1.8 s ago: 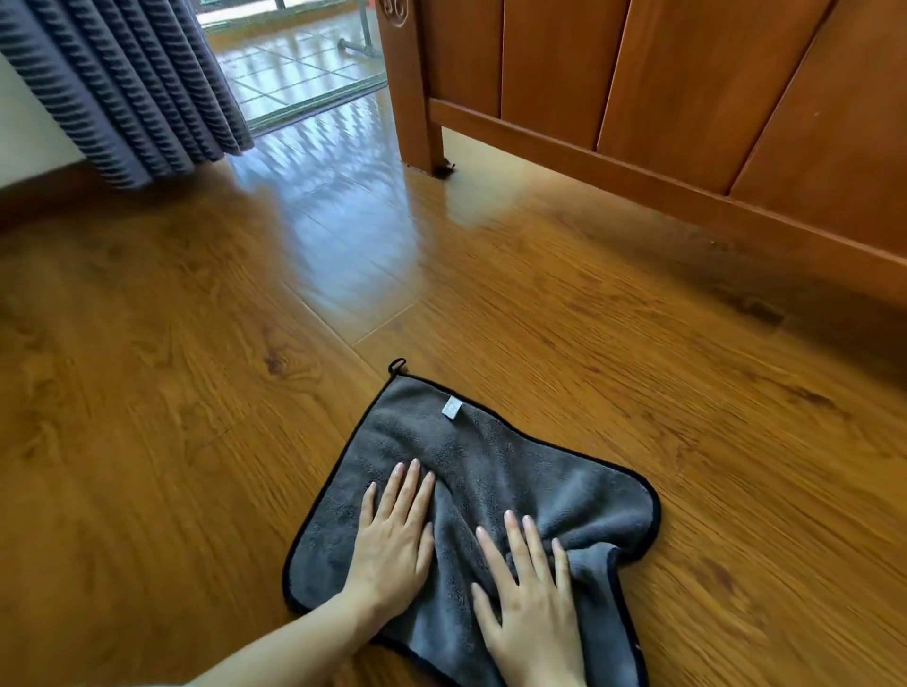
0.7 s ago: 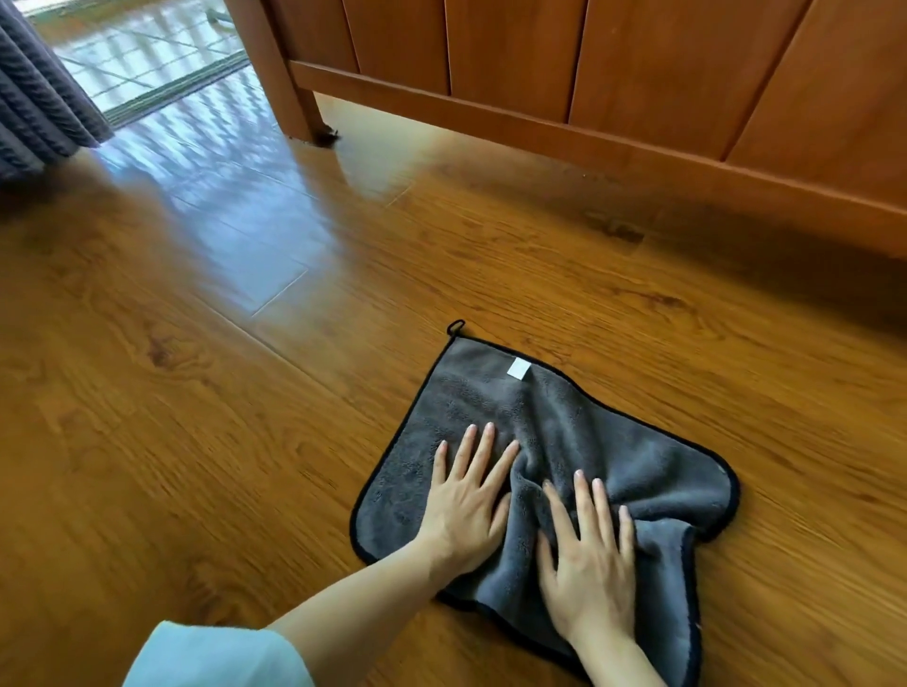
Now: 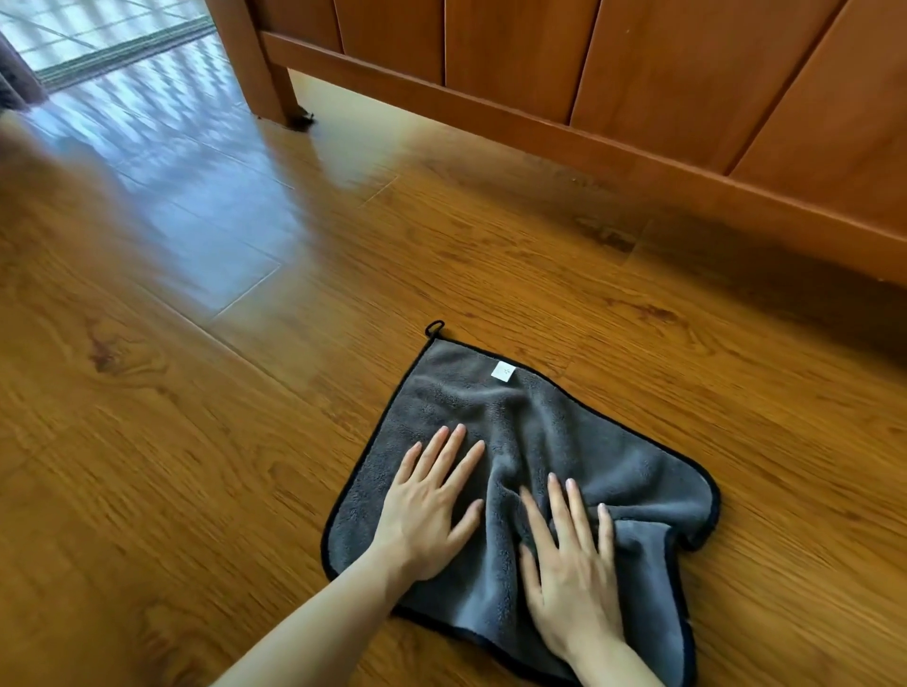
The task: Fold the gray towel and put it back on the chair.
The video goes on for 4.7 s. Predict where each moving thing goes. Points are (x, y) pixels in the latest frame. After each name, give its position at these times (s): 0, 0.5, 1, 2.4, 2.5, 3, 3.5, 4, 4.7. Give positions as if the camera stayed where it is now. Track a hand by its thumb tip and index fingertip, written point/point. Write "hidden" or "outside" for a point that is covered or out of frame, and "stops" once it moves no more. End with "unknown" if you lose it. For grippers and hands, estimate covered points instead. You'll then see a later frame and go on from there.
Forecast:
gray and green towel with black trim: (517, 503) (475, 516) (614, 583) (654, 564) (611, 543) (429, 506) (443, 475) (618, 402) (773, 560)
left hand: (482, 495)/(479, 438) (448, 504)/(443, 459) (570, 553)/(566, 503) (613, 566)/(604, 500) (567, 545)/(556, 483) (379, 519)/(358, 471) (402, 490)/(380, 434) (566, 385)/(564, 345) (710, 533)/(715, 478)
right hand: (530, 531)/(530, 489) (494, 570)/(490, 531) (661, 645)/(646, 586) (727, 616)/(744, 606) (677, 586)/(697, 573) (453, 560)/(474, 506) (493, 502)/(488, 468) (653, 430)/(662, 390) (807, 618)/(813, 578)

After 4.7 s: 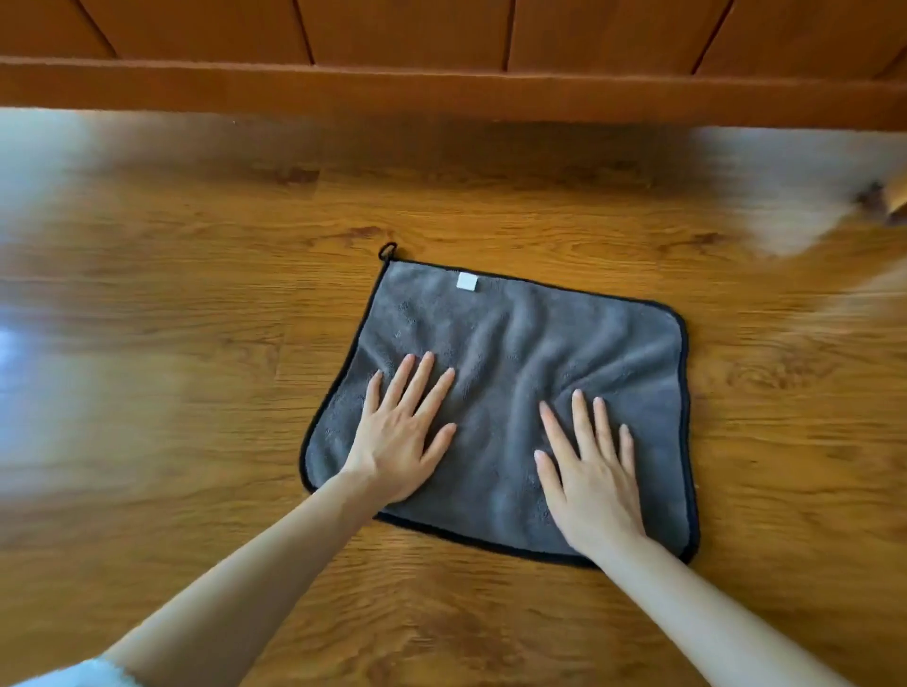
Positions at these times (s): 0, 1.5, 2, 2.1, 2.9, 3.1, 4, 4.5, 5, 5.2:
gray and green towel with black trim: (510, 411) outside (67, 565) (129, 543) (683, 512) (737, 518) (895, 521) (581, 431) (476, 436) (476, 436)
left hand: (453, 420)/(449, 366) outside (31, 632)/(16, 613) (90, 616)/(69, 580) (689, 577)/(635, 495) (728, 585)/(684, 495) (852, 549)/(836, 486) (521, 453)/(494, 412) (331, 522)/(322, 481) (392, 480)/(393, 409)
right hand: (540, 445)/(548, 405) outside (130, 595)/(134, 546) (196, 564)/(205, 518) (817, 606)/(783, 527) (838, 606)/(818, 545) outside (610, 513)/(597, 448) (591, 456)/(558, 400) (634, 452)/(624, 386)

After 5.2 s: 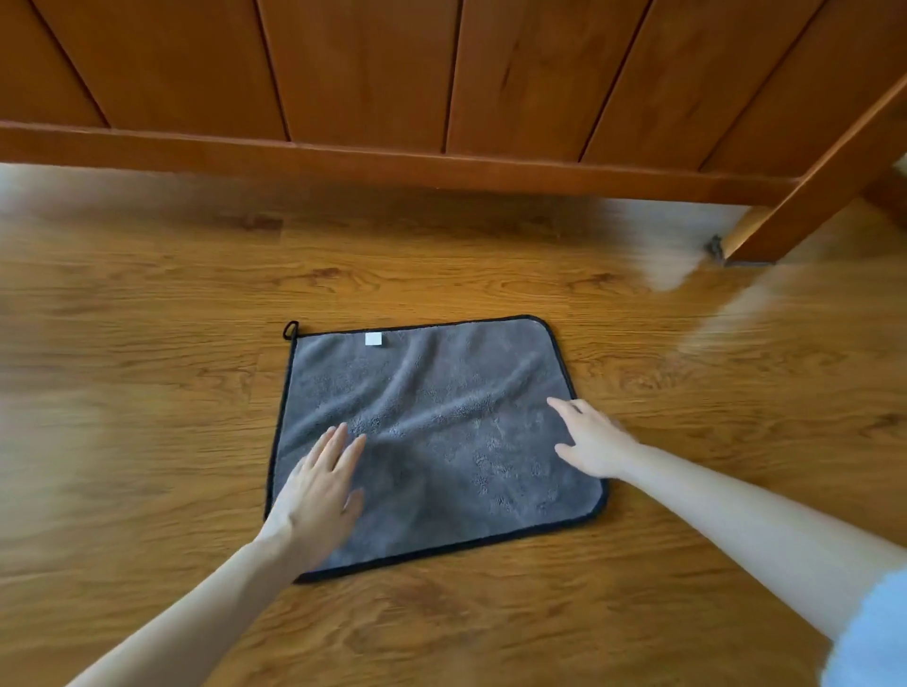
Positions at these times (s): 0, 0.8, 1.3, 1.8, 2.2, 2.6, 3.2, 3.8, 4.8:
gray and green towel with black trim: (432, 439) (401, 442) (348, 444) (348, 452) (346, 450) (344, 440) (367, 518) (376, 477) (352, 511)
left hand: (363, 480)/(361, 421) (388, 467)/(394, 438) (265, 489)/(259, 482) (298, 479)/(293, 440) (322, 611)/(340, 537) (291, 609)/(328, 536) (292, 570)/(310, 545) (320, 480)/(330, 432) (379, 600)/(382, 533)
right hand: (555, 443)/(545, 393) (496, 429)/(495, 428) (275, 562)/(275, 521) (424, 466)/(410, 441) (466, 564)/(420, 523) (434, 508)/(422, 520) (455, 544)/(453, 550) (447, 460)/(429, 420) (365, 597)/(383, 557)

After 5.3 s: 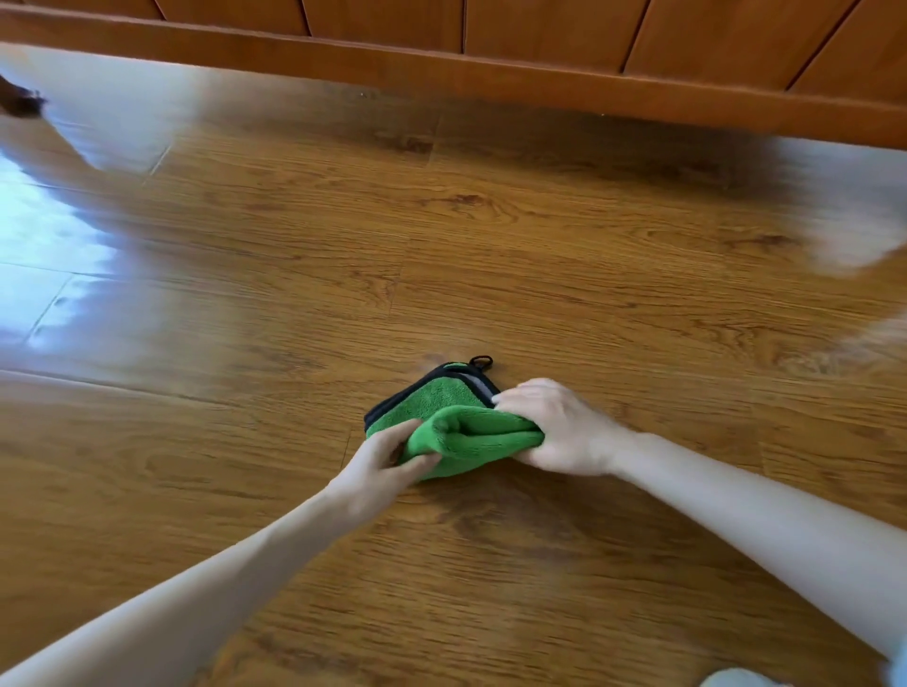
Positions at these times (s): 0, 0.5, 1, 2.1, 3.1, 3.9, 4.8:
gray and green towel with black trim: (453, 425) (412, 429) (409, 430) (426, 368) hidden hidden hidden
left hand: (447, 456)/(452, 443) (368, 408)/(346, 405) (412, 499)/(395, 411) (410, 410)/(428, 343) unknown
right hand: (505, 447)/(497, 432) (440, 405)/(421, 362) (458, 451)/(410, 398) (491, 380)/(479, 334) unknown

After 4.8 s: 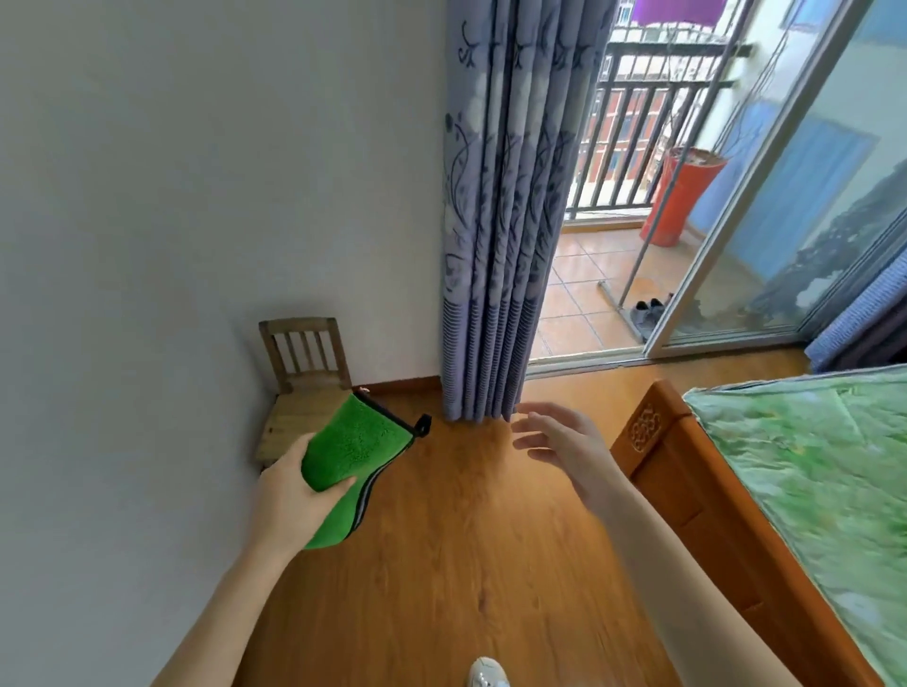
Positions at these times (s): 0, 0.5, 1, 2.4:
gray and green towel with black trim: (350, 460) (299, 408) (255, 320) (266, 361)
left hand: (357, 478)/(332, 433) (308, 419)/(277, 393) (261, 331)/(241, 310) (270, 362)/(252, 364)
right hand: (527, 413)/(512, 408) (448, 330)/(436, 332) (365, 273)/(355, 273) (329, 323)/(322, 324)

